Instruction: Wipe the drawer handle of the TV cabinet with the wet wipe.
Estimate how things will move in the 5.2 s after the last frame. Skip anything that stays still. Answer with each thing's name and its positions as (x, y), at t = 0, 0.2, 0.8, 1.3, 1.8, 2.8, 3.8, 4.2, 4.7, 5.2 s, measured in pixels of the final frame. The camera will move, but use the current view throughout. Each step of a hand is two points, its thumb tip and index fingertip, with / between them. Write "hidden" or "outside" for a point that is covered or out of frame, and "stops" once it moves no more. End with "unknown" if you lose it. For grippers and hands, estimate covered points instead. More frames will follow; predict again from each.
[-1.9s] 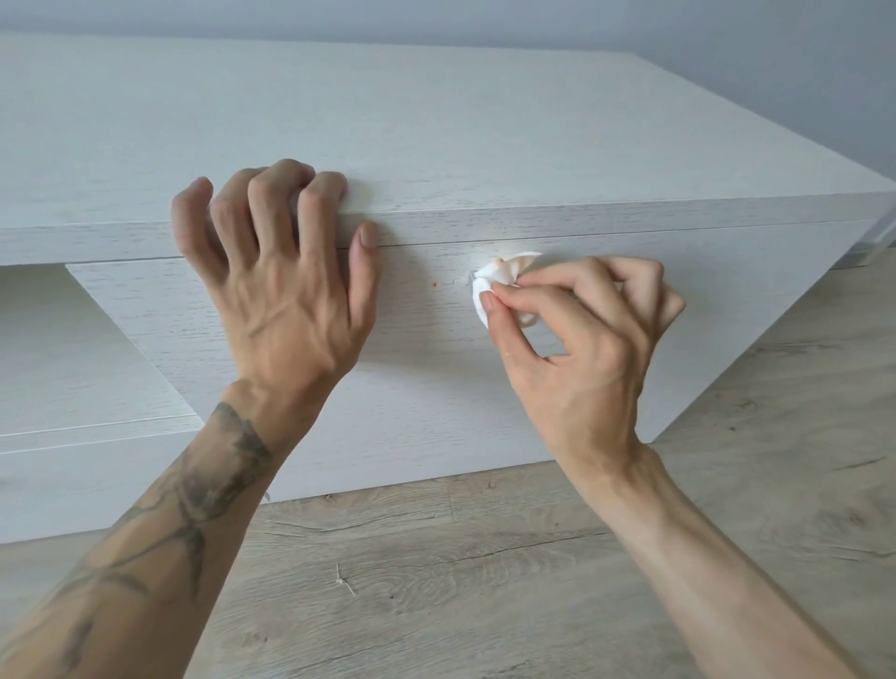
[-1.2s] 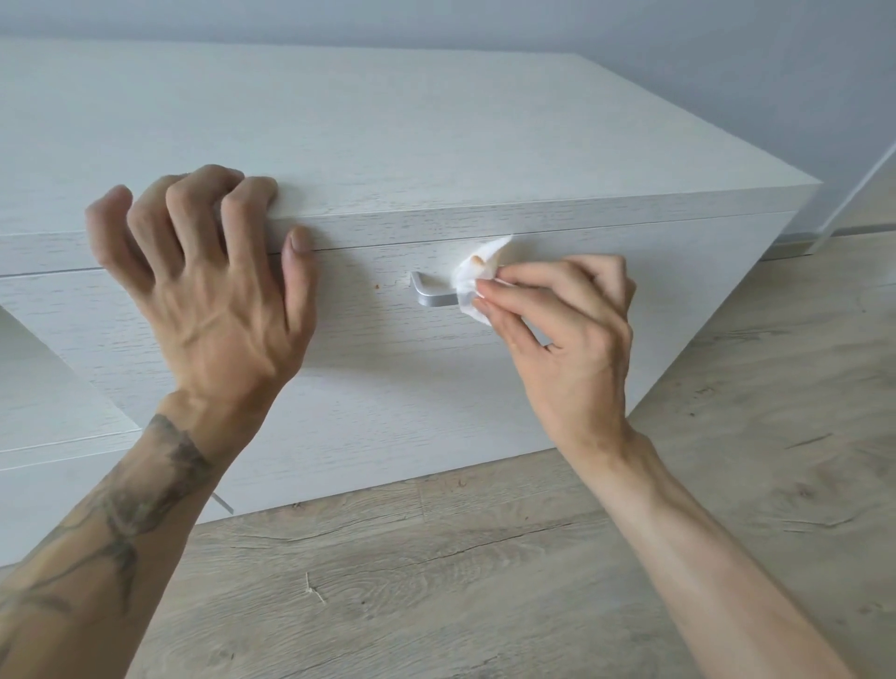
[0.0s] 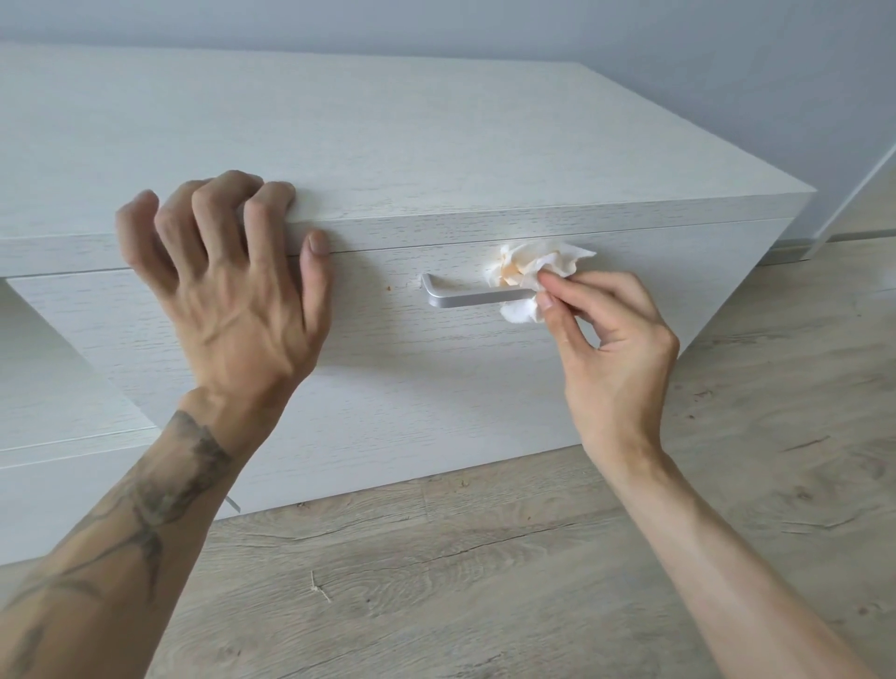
stained white wet wipe: (531, 267) (505, 269) (517, 269) (304, 290) outside outside outside outside outside outside
left hand: (293, 227)/(260, 198) (293, 229)/(260, 199) (300, 233)/(269, 200) (163, 326)/(139, 229) outside outside outside outside outside outside
right hand: (550, 296)/(549, 272) (526, 301)/(519, 276) (539, 306)/(532, 281) (334, 329)/(323, 314) outside outside outside outside outside outside

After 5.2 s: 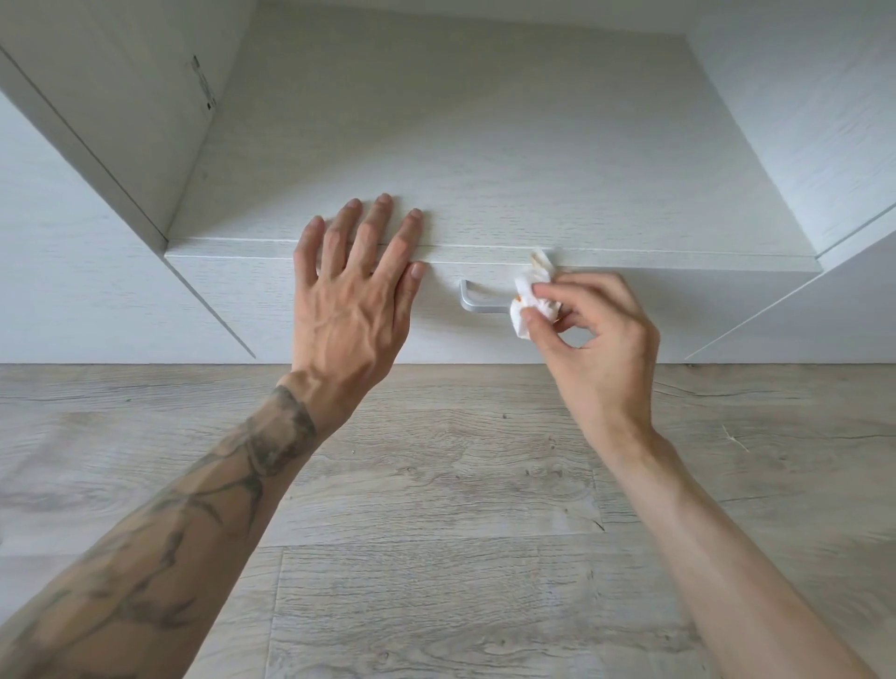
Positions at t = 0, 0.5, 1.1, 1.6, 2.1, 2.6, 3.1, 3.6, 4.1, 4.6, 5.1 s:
stained white wet wipe: (531, 295) (493, 295) (486, 296) (460, 284) (468, 288) (541, 304) (537, 297) (566, 292) (560, 308) (551, 310) (470, 293)
right hand: (535, 313)/(538, 294) (502, 313)/(506, 300) (494, 314)/(500, 301) (462, 288)/(465, 293) (470, 297)/(470, 301) (549, 316)/(554, 300) (535, 319)/(538, 298) (565, 306)/(573, 280) (571, 314)/(566, 295) (562, 315)/(573, 287) (477, 312)/(474, 291)

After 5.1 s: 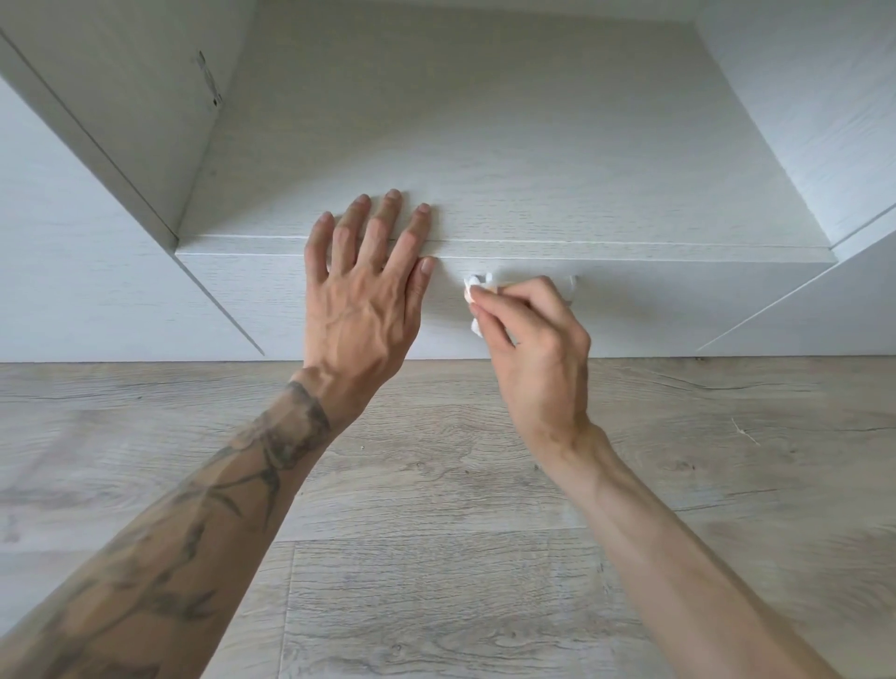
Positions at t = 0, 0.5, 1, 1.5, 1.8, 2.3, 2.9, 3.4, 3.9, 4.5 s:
stained white wet wipe: (479, 288) (534, 303) (517, 269) outside hidden hidden outside outside outside outside
left hand: (420, 252)/(408, 202) (421, 253)/(408, 203) (374, 269)/(357, 214) outside unknown
right hand: (486, 306)/(483, 286) (557, 308)/(557, 292) (547, 250)/(548, 252) outside unknown

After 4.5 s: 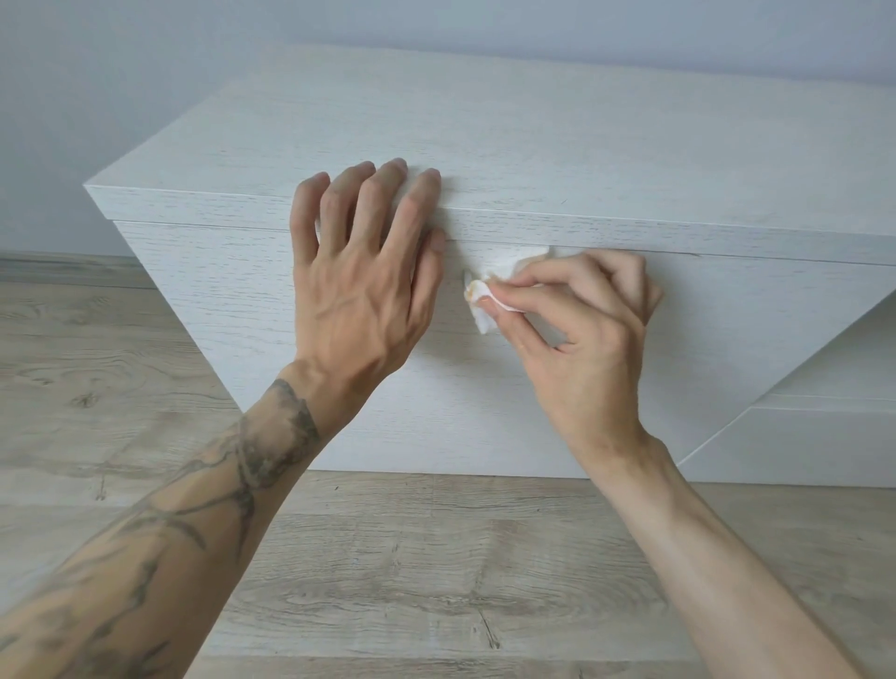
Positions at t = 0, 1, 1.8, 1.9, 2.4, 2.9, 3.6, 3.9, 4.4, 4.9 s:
stained white wet wipe: (493, 280) (476, 293) (578, 274) (572, 278) (504, 286) (531, 286) (490, 281) (478, 288) stops
right hand: (495, 291)/(499, 289) (481, 284)/(482, 289) (589, 306)/(592, 287) (588, 302)/(591, 286) (536, 314)/(528, 274) (576, 304)/(571, 271) (508, 295)/(513, 295) (473, 286)/(484, 286) (461, 272)/(475, 288) (467, 276)/(475, 290)

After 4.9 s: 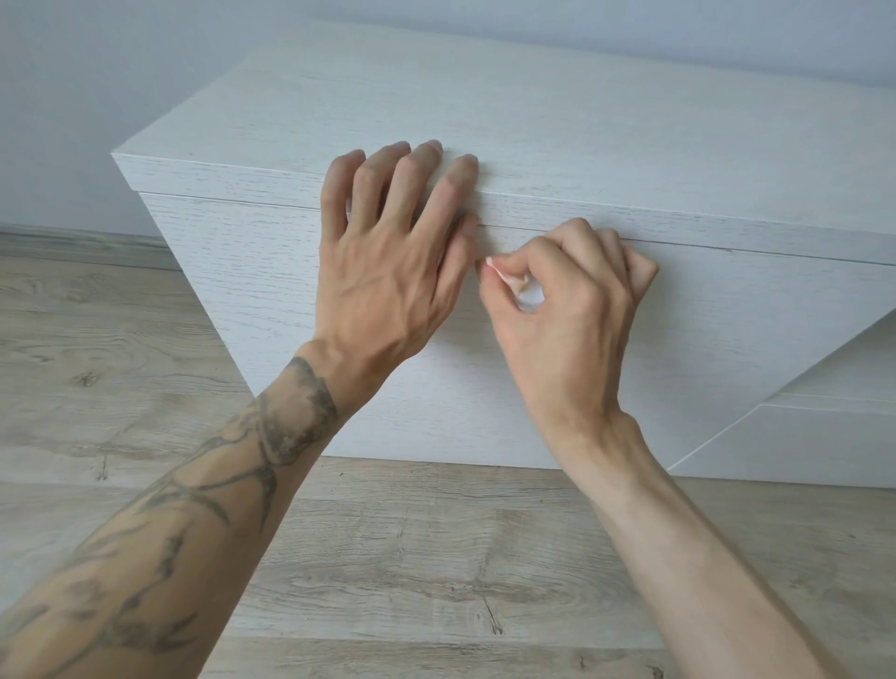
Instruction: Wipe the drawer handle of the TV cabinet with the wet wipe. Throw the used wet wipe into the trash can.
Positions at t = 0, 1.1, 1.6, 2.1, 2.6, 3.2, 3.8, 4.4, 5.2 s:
stained white wet wipe: (514, 281) (643, 271) (641, 259) (601, 274) (535, 266) (571, 273) (741, 210) hidden hidden
left hand: (446, 206)/(441, 159) (447, 210)/(443, 160) (446, 210)/(444, 160) (445, 211)/(445, 161) (449, 209)/(445, 161) (450, 206)/(446, 155) (489, 168)/(464, 156) unknown
right hand: (498, 262)/(507, 277) (659, 285)/(667, 279) (638, 286)/(646, 262) (623, 310)/(624, 285) (548, 286)/(547, 276) (598, 296)/(600, 285) (762, 237)/(793, 189) unknown

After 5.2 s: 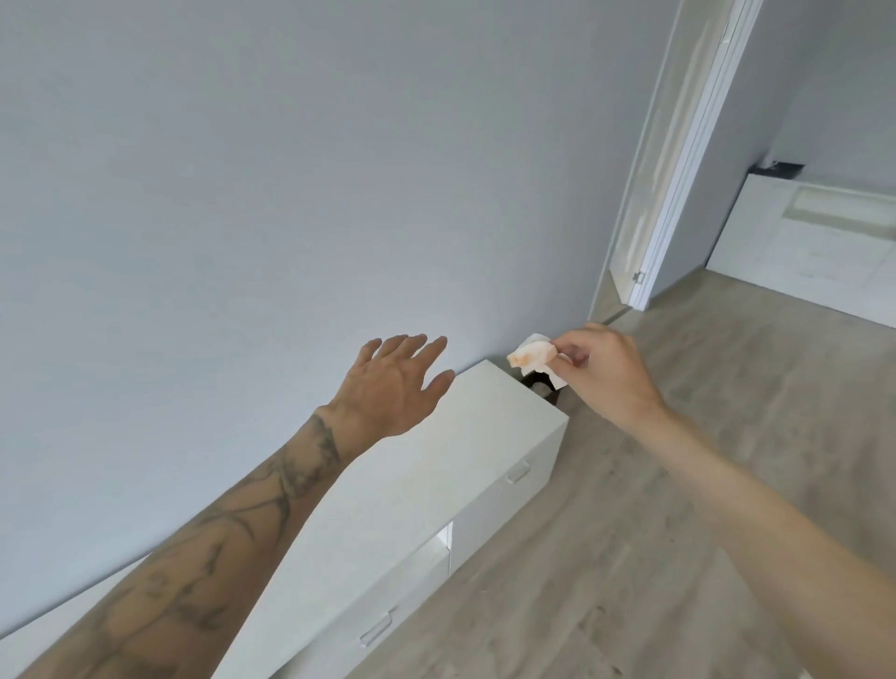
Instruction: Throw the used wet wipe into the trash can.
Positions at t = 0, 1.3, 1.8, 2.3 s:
stained white wet wipe: (535, 357) (669, 193) (602, 226) (567, 314)
left hand: (446, 368)/(441, 330) (641, 203)/(626, 195) (585, 234)/(571, 230) (554, 311)/(543, 310)
right hand: (553, 363)/(548, 363) (677, 190)/(675, 193) (609, 224)/(607, 226) (570, 311)/(571, 314)

